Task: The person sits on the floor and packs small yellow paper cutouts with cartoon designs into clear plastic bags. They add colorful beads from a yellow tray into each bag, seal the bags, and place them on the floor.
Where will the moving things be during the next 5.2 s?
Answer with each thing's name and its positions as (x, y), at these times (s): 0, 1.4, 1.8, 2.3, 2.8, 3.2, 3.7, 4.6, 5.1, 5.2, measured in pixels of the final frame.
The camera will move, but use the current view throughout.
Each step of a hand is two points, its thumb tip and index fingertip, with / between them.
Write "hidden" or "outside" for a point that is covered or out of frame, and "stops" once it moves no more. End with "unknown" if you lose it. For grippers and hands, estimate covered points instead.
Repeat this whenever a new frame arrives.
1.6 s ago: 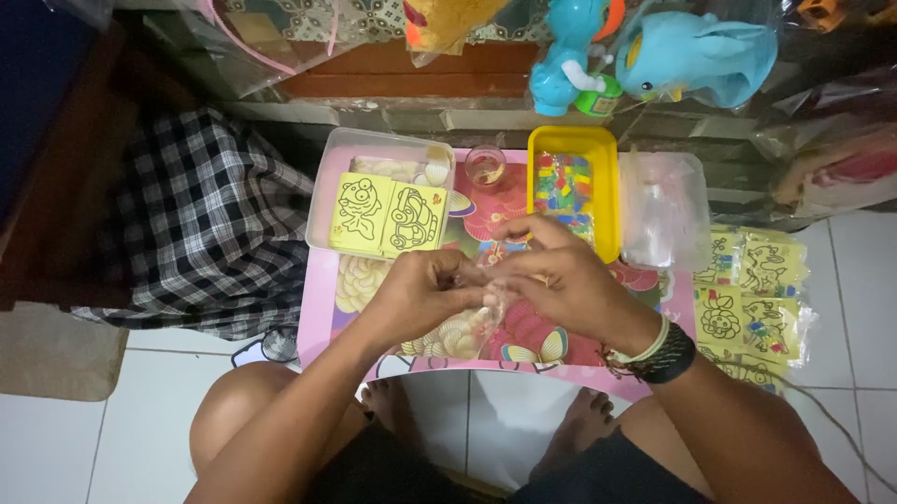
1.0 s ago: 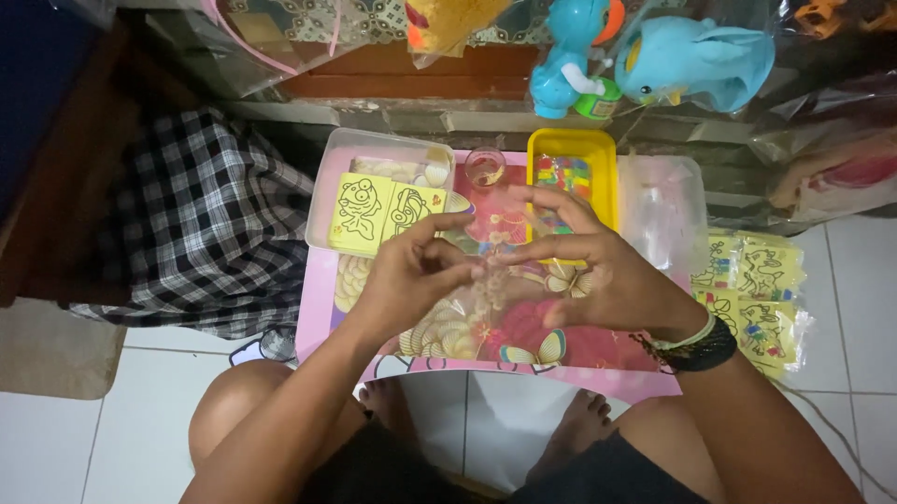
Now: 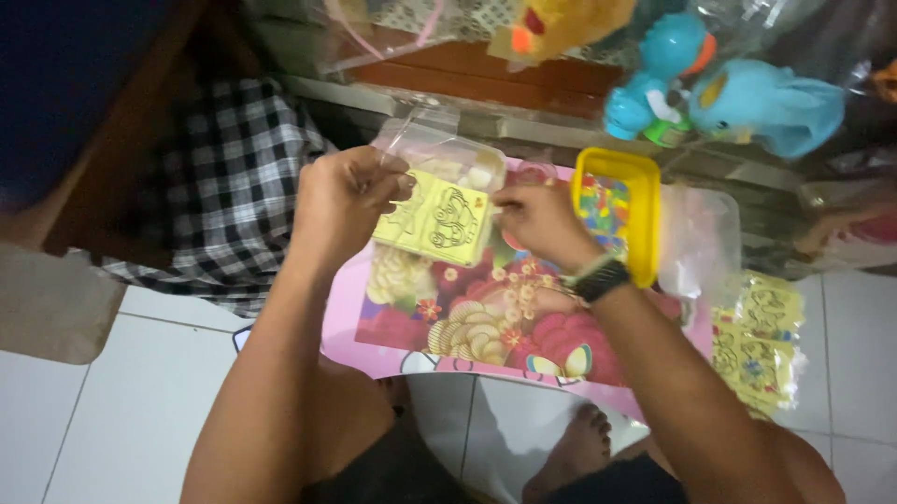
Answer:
clear plastic bag: (418, 140) (378, 128) (396, 131) (526, 242) (541, 259) (547, 266) (547, 280) (539, 299) (511, 259) (504, 256)
yellow fish drawing card: (402, 217) (399, 212) (487, 187) (620, 200) (623, 212) (626, 218) (562, 273) (540, 309) (514, 267) (508, 264)
left hand: (404, 184)/(410, 170) (378, 171)/(380, 161) (393, 186)/(397, 174) (517, 268)/(520, 268) (527, 291)/(541, 268) (533, 284)/(544, 262) (533, 292)/(535, 283) (528, 318)/(527, 297) (503, 280)/(490, 267) (497, 274)/(486, 263)
right hand: (506, 219)/(493, 199) (420, 206)/(429, 174) (534, 185)/(536, 177) (648, 228)/(676, 233) (643, 229)/(647, 233) (650, 233)/(658, 213) (594, 269)/(585, 242) (572, 276)/(569, 278) (622, 229)/(619, 218) (611, 231)/(605, 218)

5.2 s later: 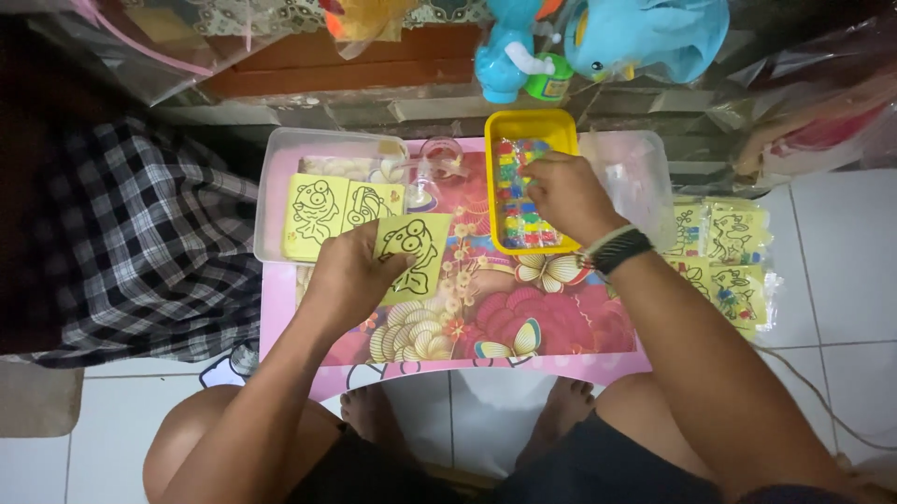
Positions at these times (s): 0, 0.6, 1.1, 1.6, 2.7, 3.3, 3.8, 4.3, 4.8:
clear plastic bag: (413, 244) (395, 236) (408, 238) (446, 259) (448, 257) (328, 197) (324, 183) (326, 179) (330, 179)
yellow fish drawing card: (411, 255) (393, 248) (405, 252) (444, 268) (447, 268) (326, 203) (323, 200) (325, 197) (329, 196)
small packet of colorful beads: hidden hidden (546, 151) (497, 202) (458, 262) (331, 201) stops
left hand: (409, 265)/(397, 255) (392, 259)/(377, 251) (402, 264)/(392, 251) (432, 277)/(419, 265) (451, 286)/(435, 272) (337, 227)/(314, 201) (317, 234)/(307, 206) stops
right hand: (530, 189)/(520, 176) (531, 169)/(532, 170) (563, 134)/(561, 121) (517, 203)/(513, 189) (481, 242)/(464, 223) (451, 149)/(446, 147) (444, 144)/(455, 143) (446, 145)/(454, 147) (439, 131)/(447, 136)

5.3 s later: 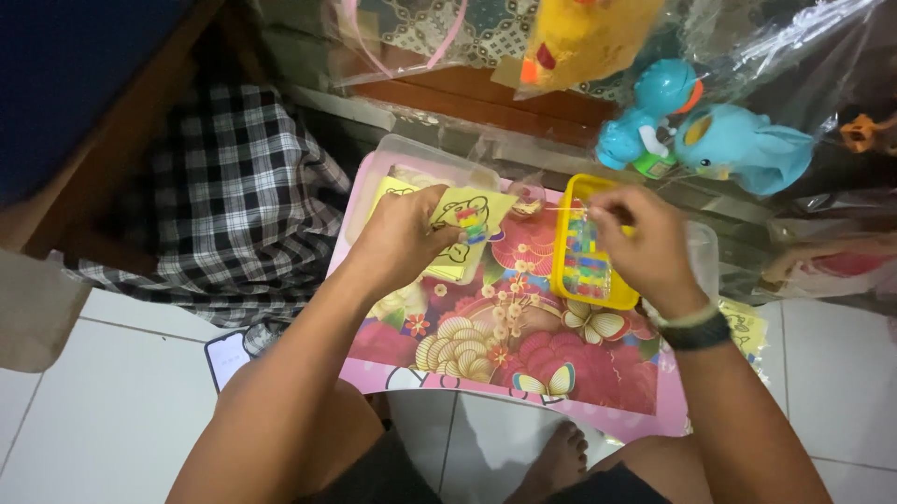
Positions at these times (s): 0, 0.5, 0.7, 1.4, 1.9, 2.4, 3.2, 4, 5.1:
clear plastic bag: (472, 207) (521, 269) (523, 280) (540, 305) (546, 291) (551, 282) (565, 274) (543, 283) (558, 277)
yellow fish drawing card: (468, 220) (516, 278) (519, 286) (528, 311) (542, 301) (547, 286) (562, 290) (543, 285) (558, 277)
small packet of colorful beads: (472, 225) (524, 279) (526, 289) (534, 315) (551, 304) (557, 295) (555, 316) (537, 308) (563, 310)
thin wooden toothpick: (572, 209) (623, 252) (608, 272) (564, 298) hidden hidden hidden hidden hidden
left hand: (456, 243)/(453, 216) (500, 286)/(491, 264) (503, 297)/(496, 271) (518, 328)/(517, 306) (523, 320)/(522, 295) (528, 295)/(537, 267) (531, 273)/(549, 218) (523, 272)/(537, 242) (517, 254)/(513, 252)
right hand: (594, 214)/(594, 210) (653, 263)/(660, 258) (635, 276)/(635, 277) (577, 299)/(574, 299) (589, 291)/(583, 281) (591, 291)/(583, 285) (602, 248)/(585, 259) (568, 281)/(567, 252) (589, 264)/(588, 269)

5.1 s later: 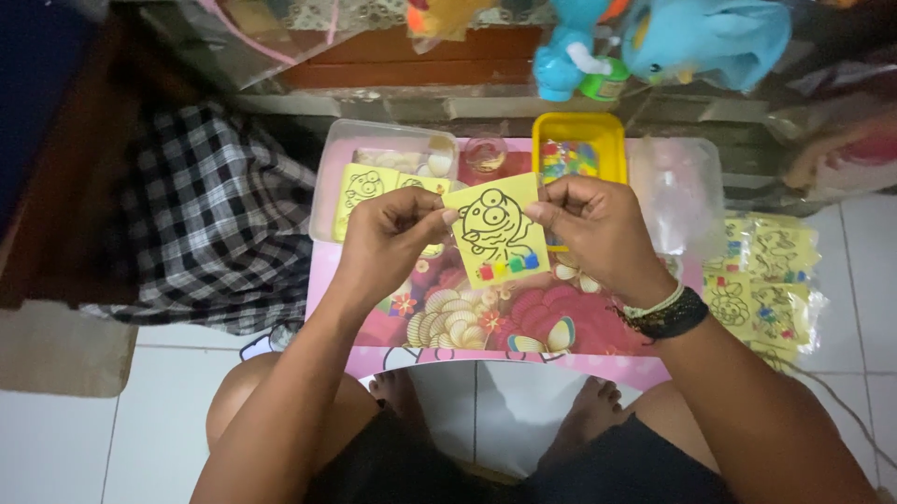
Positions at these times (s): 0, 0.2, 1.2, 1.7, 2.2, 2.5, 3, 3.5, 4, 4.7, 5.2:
clear plastic bag: (498, 231) (589, 205) (763, 389) (774, 379) (783, 390) hidden hidden hidden hidden hidden hidden
yellow fish drawing card: (498, 231) (589, 205) (763, 389) (774, 379) (783, 390) hidden hidden hidden hidden hidden hidden
small packet of colorful beads: (507, 266) (602, 243) (760, 413) (796, 390) (803, 401) hidden hidden hidden hidden hidden hidden
clear plastic bag: hidden hidden hidden hidden hidden hidden hidden (671, 211) (694, 205) (690, 201) (505, 303)
right hand: (535, 209)/(536, 214) (633, 189)/(642, 193) (797, 384)/(787, 391) (745, 351)/(737, 358) (750, 359)/(754, 361) (805, 325)/(800, 316) (663, 152)/(680, 149) (663, 196)/(681, 195) (702, 188)/(709, 180) (715, 171)/(724, 161) (528, 286)/(523, 263)

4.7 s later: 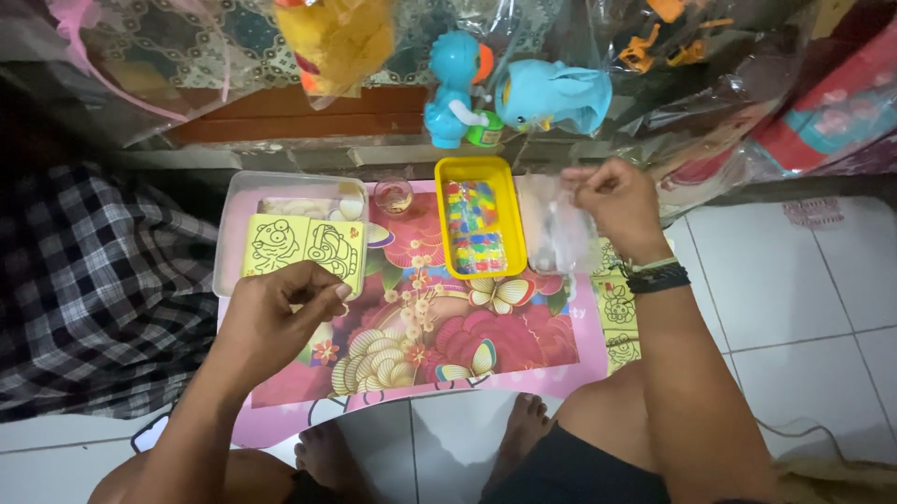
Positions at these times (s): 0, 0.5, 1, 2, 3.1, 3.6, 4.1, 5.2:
clear plastic bag: (563, 221) (418, 325) (413, 304) (417, 341) (400, 306) (367, 303) (158, 258) (318, 300)
yellow fish drawing card: (275, 248) (275, 248) (275, 248) (275, 248) (275, 248) (275, 248) (277, 251) (408, 216)
left hand: (341, 293)/(340, 298) (405, 338)/(397, 284) (401, 308)/(403, 295) (412, 347)/(426, 280) (391, 310)/(362, 234) (350, 312)/(366, 293) (162, 306)/(163, 281) (313, 321)/(310, 299)
right hand: (577, 196)/(582, 188) (437, 306)/(431, 286) (427, 286)/(420, 241) (437, 307)/(432, 307) (420, 302)/(411, 291) (394, 279)/(391, 269) (288, 263)/(307, 220) (442, 219)/(441, 215)

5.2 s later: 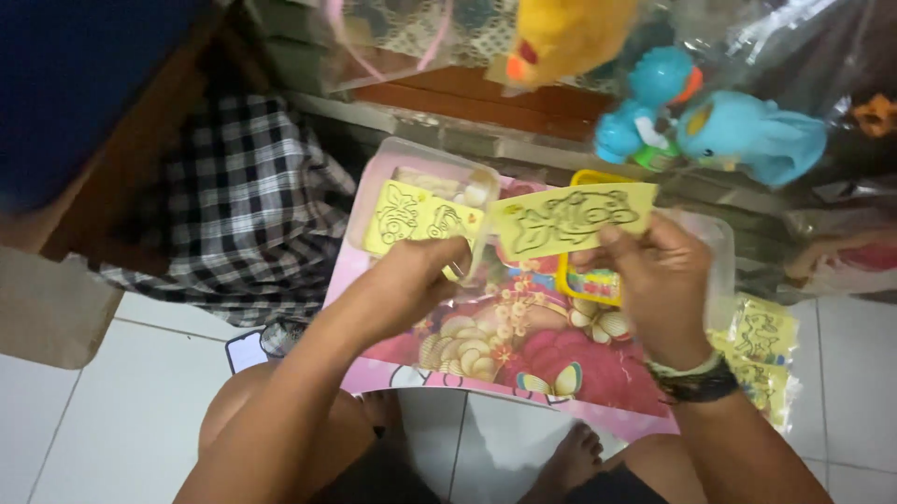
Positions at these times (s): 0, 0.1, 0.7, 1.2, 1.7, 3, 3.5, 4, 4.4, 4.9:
clear plastic bag: (462, 274) (497, 292) (524, 289) (522, 292) (512, 303) (491, 265) (493, 264) (526, 294) stops
yellow fish drawing card: (572, 220) (558, 233) (555, 273) (534, 279) (511, 314) (486, 277) (488, 277) (526, 302) stops
small packet of colorful beads: hidden hidden hidden hidden hidden (613, 226) (650, 218) (578, 302) (602, 267) (554, 285)
left hand: (452, 293)/(458, 271) (478, 296)/(482, 282) (502, 299)/(513, 231) (505, 309)/(503, 258) (512, 313)/(515, 260) (475, 282)/(482, 237) (479, 285)/(485, 238) (504, 309)/(519, 270) (503, 306)/(519, 265) (513, 313)/(529, 272)
right hand: (608, 234)/(607, 229) (594, 242)/(593, 244) (585, 279)/(582, 281) (560, 281)/(562, 252) (553, 303)/(552, 287) (621, 241)/(614, 237) (650, 230)/(646, 206) (589, 310)/(587, 304) (605, 266)/(603, 257) (574, 292)/(563, 267)

